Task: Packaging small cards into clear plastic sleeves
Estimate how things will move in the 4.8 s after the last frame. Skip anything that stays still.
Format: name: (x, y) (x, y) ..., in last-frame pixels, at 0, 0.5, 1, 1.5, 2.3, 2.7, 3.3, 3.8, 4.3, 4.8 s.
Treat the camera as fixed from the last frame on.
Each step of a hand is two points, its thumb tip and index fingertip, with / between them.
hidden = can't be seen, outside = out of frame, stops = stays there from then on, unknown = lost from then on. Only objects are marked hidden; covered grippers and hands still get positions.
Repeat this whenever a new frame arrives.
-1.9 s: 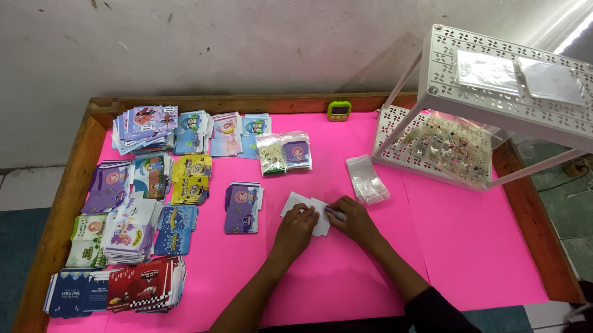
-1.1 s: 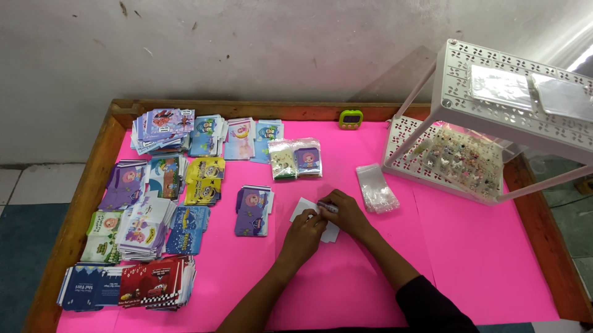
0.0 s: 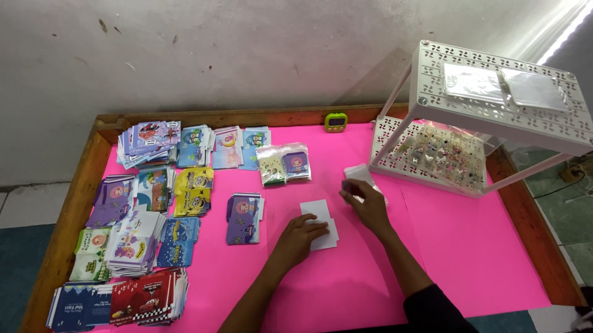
small glue stick: (347, 189) (347, 176) stops
left hand: (310, 238)/(326, 231) (323, 250)/(326, 233) (320, 242)/(326, 232) (316, 237)/(323, 232) (315, 241)/(322, 239) (315, 242)/(321, 240) (313, 241)/(321, 240) (313, 242)/(321, 241) (309, 242)/(322, 240) (307, 243)/(320, 238)
right hand: (341, 194)/(345, 182) (341, 181)/(347, 167) (331, 234)/(331, 229) (331, 236)/(334, 232) (331, 237)/(335, 235) (331, 234)/(334, 232) (328, 238)/(335, 234) (331, 238)/(336, 234) (326, 238)/(332, 250) (315, 248)/(319, 258)

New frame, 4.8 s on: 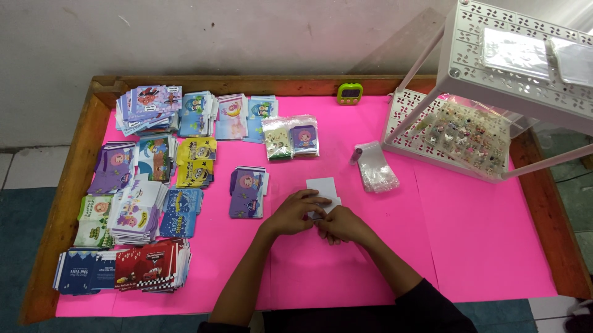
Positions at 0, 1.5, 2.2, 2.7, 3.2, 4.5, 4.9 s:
purple cartoon card envelope with white inside: (322, 196) (324, 199) (326, 199) (322, 209) (324, 213) (316, 211) (315, 212)
left hand: (312, 222)/(326, 217) (309, 222)/(328, 200) (318, 221)/(330, 204) (321, 209)/(321, 204) (325, 204)/(326, 195) (321, 208)/(323, 202) (322, 208)/(323, 203)
right hand: (320, 227)/(324, 238) (334, 221)/(341, 232) (346, 219)/(353, 229) (335, 211)/(344, 197) (336, 210)/(335, 194) (345, 211)/(336, 201) (326, 188)/(329, 195)

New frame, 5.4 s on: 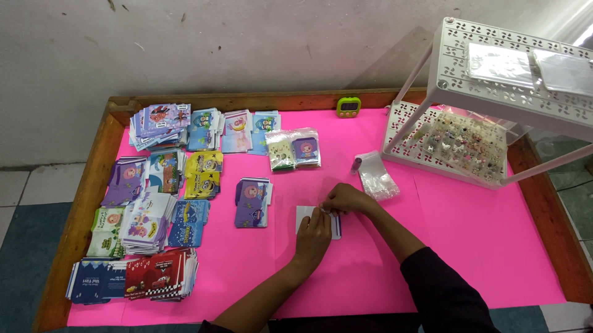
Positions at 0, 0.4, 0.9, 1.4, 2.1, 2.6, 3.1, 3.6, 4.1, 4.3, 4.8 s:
purple cartoon card envelope with white inside: (318, 222) (319, 223) (318, 222) (318, 222) (320, 223) (349, 189) (342, 188) (334, 187) (333, 194) stops
left hand: (323, 217)/(324, 214) (322, 219)/(324, 212) (322, 220)/(324, 213) (323, 219)/(326, 212) (313, 201)/(314, 195) (332, 208)/(320, 195) (326, 205)/(323, 207) (319, 201)/(319, 200) (330, 209)/(328, 204) (325, 206)/(328, 204) (329, 211)/(329, 205)
right hand: (324, 208)/(330, 212) (334, 208)/(339, 212) (341, 206)/(346, 210) (340, 210)/(347, 214) (336, 217)/(337, 209) (331, 203)/(335, 204) (337, 200)/(334, 211) (357, 198)/(351, 187) (338, 206)/(339, 200) stops

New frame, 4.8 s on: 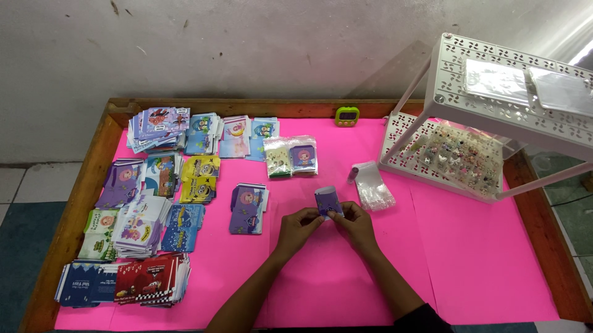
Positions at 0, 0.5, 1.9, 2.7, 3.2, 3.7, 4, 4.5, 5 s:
purple cartoon card envelope with white inside: (328, 203) (323, 200) (325, 205) (330, 212) (330, 215) (331, 214) (331, 213) (328, 207) (318, 230)
right hand: (328, 215)/(334, 209) (332, 216)/(335, 209) (331, 219)/(335, 217) (339, 210)/(338, 208) (338, 208)/(339, 207) (342, 206)/(342, 204) (341, 206)/(339, 208) (339, 207)/(335, 203) (322, 221)/(318, 220)

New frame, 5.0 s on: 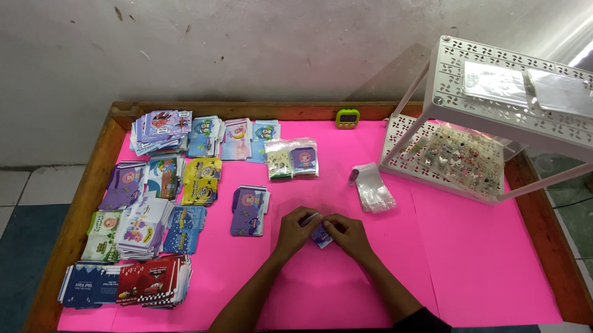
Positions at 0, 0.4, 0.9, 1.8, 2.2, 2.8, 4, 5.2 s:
purple cartoon card envelope with white inside: (320, 232) (321, 237) (311, 226) (323, 234) (324, 241) (316, 222) (333, 206) (319, 226)
left hand: (320, 215)/(319, 213) (321, 217)/(321, 217) (307, 207)/(306, 208) (320, 212)/(318, 204) (322, 214)/(321, 218) (303, 203)/(305, 205) (323, 216)/(321, 208) (313, 210)/(311, 212)
right hand: (323, 223)/(319, 221) (325, 223)/(322, 226) (328, 227)/(327, 231) (327, 219)/(325, 222) (328, 226)/(328, 233) (324, 224)/(326, 216) (332, 219)/(337, 208) (332, 221)/(331, 220)

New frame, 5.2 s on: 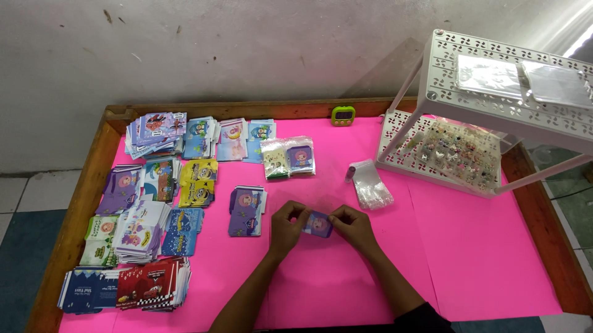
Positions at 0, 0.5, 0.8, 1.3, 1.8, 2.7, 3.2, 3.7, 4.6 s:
purple cartoon card envelope with white inside: (317, 224) (312, 217) (322, 220) (326, 217) (326, 218) (323, 221) (334, 206) (332, 207) (321, 204)
clear plastic sleeve: (371, 185) (371, 185) (368, 183) (368, 184) (366, 187) (306, 193) (307, 196) (311, 197) (316, 201)
left hand: (309, 208)/(308, 211) (304, 207)/(298, 198) (315, 213)/(312, 209) (319, 217)/(317, 208) (322, 219)/(323, 207) (297, 200)/(294, 190) (299, 201)/(294, 191) (302, 201)/(299, 191) (305, 205)/(297, 188)
right hand: (329, 219)/(328, 218) (359, 199)/(358, 198) (376, 188)/(376, 185) (372, 189)/(375, 189) (368, 194)/(370, 194) (327, 223)/(331, 211) (343, 204)/(348, 202) (339, 206)/(344, 203) (331, 212)/(333, 205)

